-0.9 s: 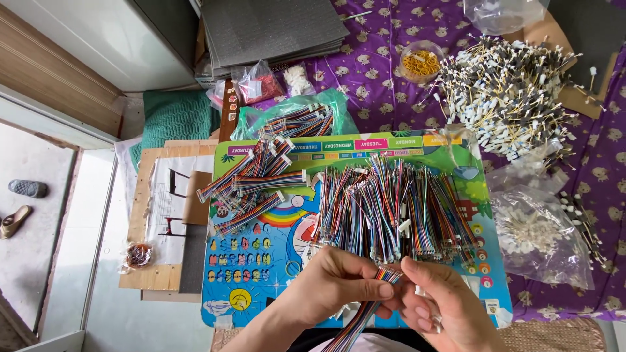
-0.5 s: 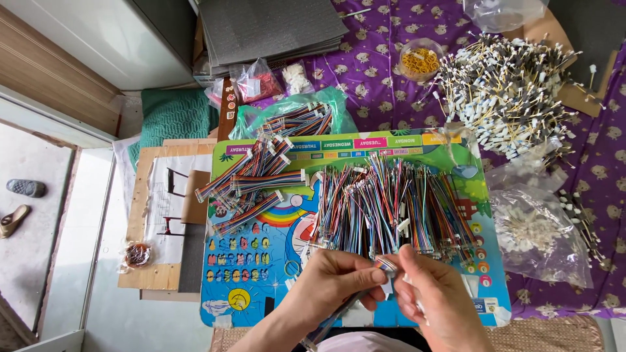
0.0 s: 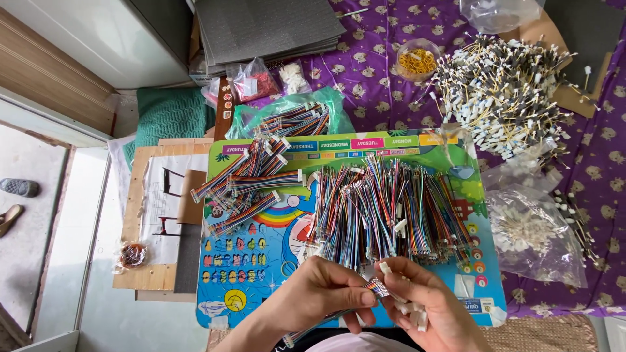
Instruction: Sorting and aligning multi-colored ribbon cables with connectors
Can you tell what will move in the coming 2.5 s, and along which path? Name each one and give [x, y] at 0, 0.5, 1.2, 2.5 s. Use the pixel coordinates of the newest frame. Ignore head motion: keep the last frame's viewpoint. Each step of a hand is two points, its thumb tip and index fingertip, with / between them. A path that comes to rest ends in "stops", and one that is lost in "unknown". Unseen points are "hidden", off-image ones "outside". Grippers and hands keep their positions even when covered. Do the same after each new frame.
multi-colored ribbon cable: [331, 316] [318, 314] [317, 303] [319, 307]
small white connector housing: [384, 268] [382, 293] [380, 295] [380, 305]
handful of white connectors: [416, 316] [418, 323] [425, 324] [425, 330]
left hand: [373, 299]/[375, 309] [366, 309]/[367, 317] [366, 305]/[363, 313] [367, 315]/[363, 322]
right hand: [389, 278]/[384, 268] [389, 298]/[382, 287] [387, 299]/[379, 292] [382, 306]/[381, 304]

